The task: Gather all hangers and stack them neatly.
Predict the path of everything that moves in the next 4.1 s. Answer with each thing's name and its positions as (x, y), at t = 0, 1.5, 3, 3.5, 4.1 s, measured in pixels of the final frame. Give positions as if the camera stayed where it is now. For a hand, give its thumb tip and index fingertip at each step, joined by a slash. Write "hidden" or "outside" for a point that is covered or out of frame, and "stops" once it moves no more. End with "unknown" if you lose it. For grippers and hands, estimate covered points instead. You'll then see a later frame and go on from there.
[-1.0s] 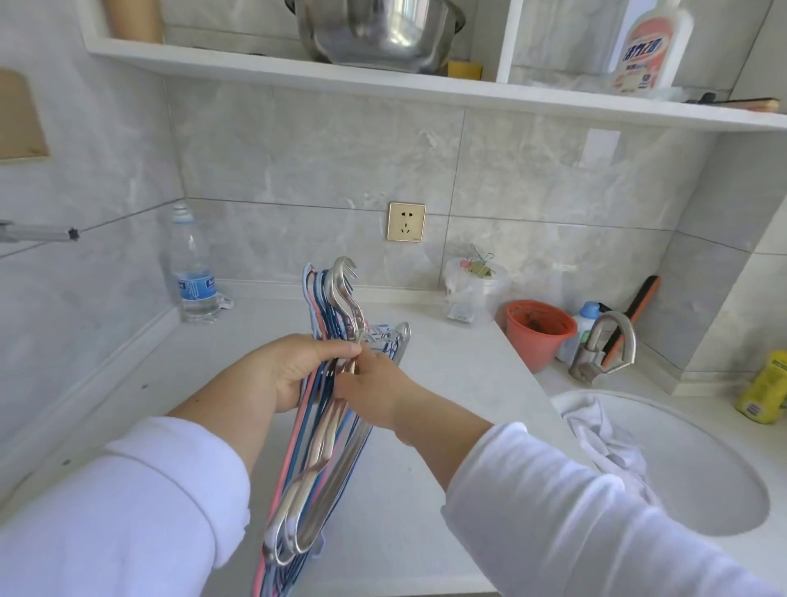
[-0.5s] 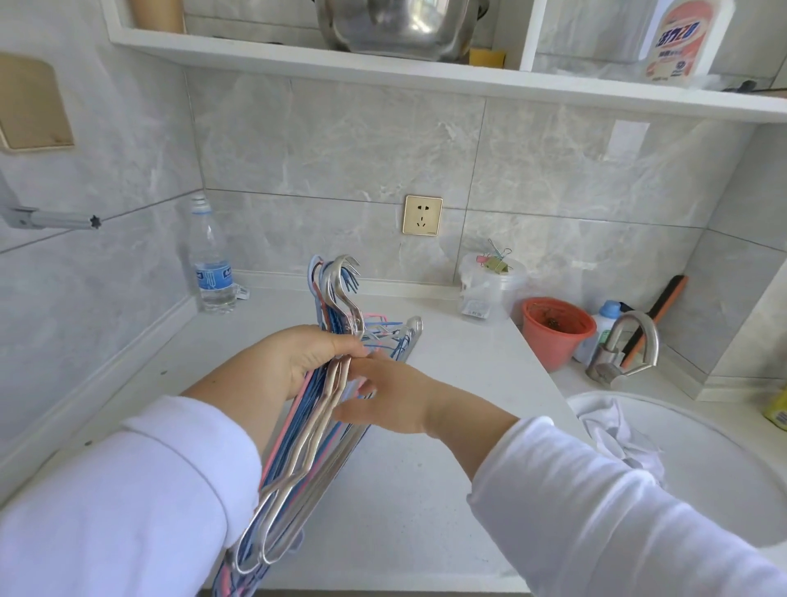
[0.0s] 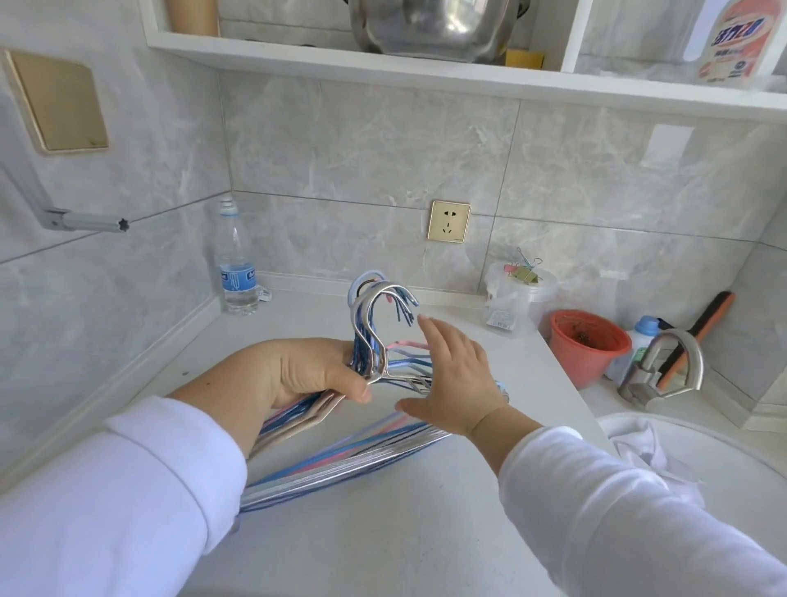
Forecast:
bundle of blue, pink and silver wire hangers: (366, 400) (370, 318) (383, 282) stops
left hand: (366, 397)/(375, 386) (314, 310)/(328, 296) (347, 278)/(348, 245) (354, 286)/(342, 243) (360, 289)/(340, 241)
right hand: (400, 400)/(416, 317) (415, 315)/(410, 298) (416, 286)/(418, 250) (395, 290)/(415, 247) (395, 294)/(422, 246)

